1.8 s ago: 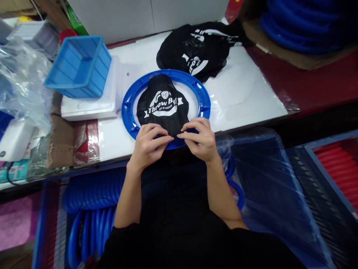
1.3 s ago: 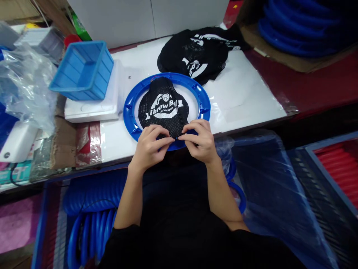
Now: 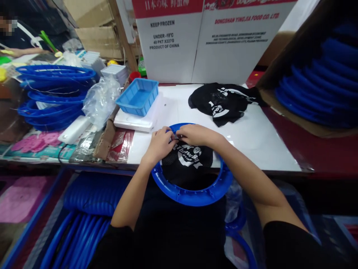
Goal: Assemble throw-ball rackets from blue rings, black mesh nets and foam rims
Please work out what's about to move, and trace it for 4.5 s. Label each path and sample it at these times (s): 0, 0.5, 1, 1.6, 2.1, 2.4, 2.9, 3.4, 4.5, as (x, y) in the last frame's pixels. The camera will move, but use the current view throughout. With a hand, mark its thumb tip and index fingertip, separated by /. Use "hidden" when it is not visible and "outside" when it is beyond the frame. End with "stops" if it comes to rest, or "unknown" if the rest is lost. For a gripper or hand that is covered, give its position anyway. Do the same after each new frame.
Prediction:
blue plastic ring: (191, 164) (191, 164) (191, 164) (191, 164) (191, 164) (191, 163) (192, 162) (192, 163) (189, 149)
black mesh net with white Throw Ball logo: (189, 158) (186, 154) (187, 154) (187, 153) (187, 154) (187, 154) (188, 153) (187, 153) (189, 138)
left hand: (175, 141)/(173, 141) (171, 132)/(170, 131) (170, 131)/(173, 131) (166, 134)/(178, 131) (166, 135)/(177, 131) (170, 131)/(174, 128) (169, 130)/(172, 129) (168, 132)/(172, 133) (191, 153)/(192, 153)
right hand: (180, 139)/(178, 141) (180, 129)/(181, 129) (179, 128)/(179, 129) (179, 126)/(178, 129) (180, 127)/(179, 130) (180, 127)/(177, 128) (172, 128)/(173, 130) (174, 127)/(174, 128) (213, 153)/(207, 144)

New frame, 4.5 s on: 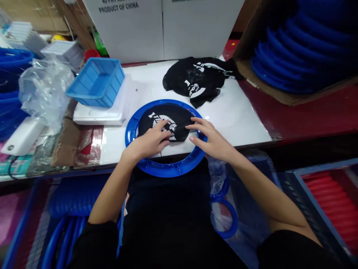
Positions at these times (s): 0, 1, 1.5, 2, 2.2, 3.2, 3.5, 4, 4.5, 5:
blue plastic ring: (166, 137) (170, 130) (172, 129) (173, 128) (172, 128) (173, 129) stops
black mesh net with white Throw Ball logo: (165, 126) (171, 126) (173, 125) (174, 125) (173, 125) (173, 127) (174, 127) (174, 127) (174, 126) (173, 131)
left hand: (169, 141)/(170, 141) (175, 153)/(183, 151) (176, 157)/(182, 158) (175, 156)/(184, 159) (176, 157)/(184, 159) (177, 161)/(185, 161) (175, 158)/(184, 160) (173, 161)/(181, 162) (175, 163)/(181, 160) (162, 128)/(152, 117)
right hand: (190, 138)/(184, 129) (194, 149)/(189, 153) (194, 151)/(191, 156) (195, 152)/(192, 156) (195, 152)/(191, 156) (192, 153)/(190, 155) (193, 153)/(190, 155) (191, 152)/(188, 155) (192, 155)/(188, 157) (161, 116)/(154, 119)

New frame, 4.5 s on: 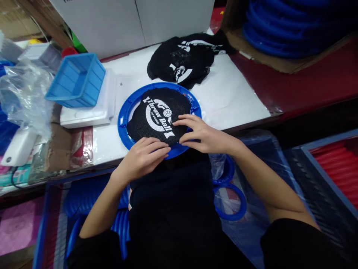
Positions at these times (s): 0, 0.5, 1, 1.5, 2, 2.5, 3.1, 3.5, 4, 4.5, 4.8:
blue plastic ring: (159, 121) (162, 123) (161, 143) (160, 138) (162, 136) (162, 136) (163, 135) (163, 135) (162, 135) (164, 136) (162, 138)
black mesh net with white Throw Ball logo: (159, 117) (163, 122) (160, 140) (158, 134) (161, 131) (161, 132) (161, 130) (161, 131) (160, 131) (161, 131) (160, 134)
left hand: (165, 154)/(170, 150) (152, 121)/(140, 111) (140, 122)/(138, 123) (128, 115)/(130, 116) (126, 114)/(131, 115) (127, 113)/(130, 112) (128, 112)/(129, 112) (128, 114)/(130, 113) (125, 116)/(127, 116) (125, 125)/(127, 122) (121, 125)/(122, 125)
right hand: (183, 144)/(179, 146) (148, 109)/(142, 113) (156, 124)/(152, 123) (152, 104)/(155, 105) (151, 99)/(153, 101) (152, 97)/(151, 100) (152, 96)/(150, 100) (154, 96)/(151, 99) (154, 97)/(150, 101) (147, 91)/(142, 99) (133, 112)/(130, 115)

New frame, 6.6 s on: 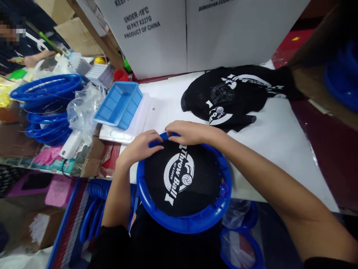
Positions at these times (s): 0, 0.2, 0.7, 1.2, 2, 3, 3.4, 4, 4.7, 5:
blue plastic ring: (183, 182) (183, 179) (179, 173) (179, 173) (180, 171) (179, 172) (178, 173) stops
black mesh net with white Throw Ball logo: (181, 176) (180, 175) (178, 171) stops
left hand: (164, 146)/(163, 144) (166, 143)/(164, 143) (166, 142)/(164, 144) (163, 140)/(162, 141) (163, 137)/(168, 136) (162, 136)/(168, 137) (161, 136)/(165, 138) (163, 135)/(167, 138) (165, 136)/(168, 138) (165, 136)/(168, 135)
right hand: (170, 139)/(170, 140) (178, 142)/(179, 139) (176, 139)/(177, 141) (176, 134)/(179, 136) (176, 133)/(179, 135) (174, 135)/(174, 137) (175, 133)/(177, 136) (175, 132)/(178, 135) (168, 134)/(170, 136) (169, 133)/(170, 135)

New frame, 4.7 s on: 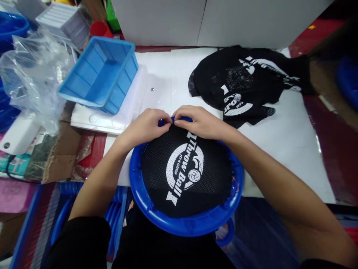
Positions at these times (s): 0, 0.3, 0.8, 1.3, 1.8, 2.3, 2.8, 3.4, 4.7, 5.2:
blue plastic ring: (186, 176) (186, 175) (187, 176) (186, 178) (183, 181) (182, 185) (183, 187) (185, 185) (189, 193) (188, 188)
black mesh net with white Throw Ball logo: (185, 170) (185, 170) (186, 170) (185, 171) (183, 173) (182, 178) (183, 179) (185, 176) (186, 183) (185, 177)
left hand: (168, 125)/(172, 128) (170, 125)/(172, 124) (168, 127)/(172, 122) (168, 125)/(172, 127) (183, 133)/(185, 131) (185, 130)/(185, 133) (185, 129)/(185, 132) (184, 127)/(182, 131) (177, 138)/(184, 135) (180, 138)/(182, 138)
right hand: (175, 123)/(175, 126) (174, 122)/(174, 125) (174, 121)/(174, 125) (187, 119)/(183, 118) (198, 132)/(196, 132) (188, 131)/(188, 134) (188, 130)/(190, 133) (189, 127)/(188, 129) (196, 153)/(198, 150) (196, 141)/(203, 142)

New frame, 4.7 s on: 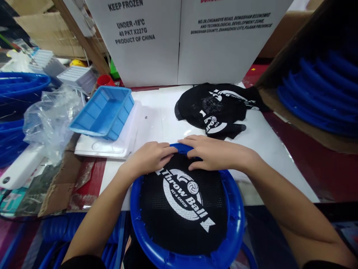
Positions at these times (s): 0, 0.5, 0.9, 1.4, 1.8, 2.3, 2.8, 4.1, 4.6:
blue plastic ring: (187, 209) (185, 204) (188, 207) (189, 202) (190, 202) (190, 202) stops
black mesh net with white Throw Ball logo: (183, 200) (182, 193) (184, 196) (186, 192) stops
left hand: (170, 156)/(177, 153) (173, 156)/(175, 156) (175, 152)/(174, 153) (174, 147)/(174, 151) (174, 147)/(174, 151) (173, 149)/(177, 151) (182, 149)/(185, 148) (173, 149)/(179, 152) (171, 148)/(175, 152)
right hand: (188, 168)/(191, 165) (187, 157)/(193, 157) (192, 153)/(195, 154) (193, 149)/(194, 151) (192, 149)/(195, 151) (193, 149)/(195, 153) (186, 148)/(186, 150) (184, 146)/(184, 147) (181, 144)/(181, 147)

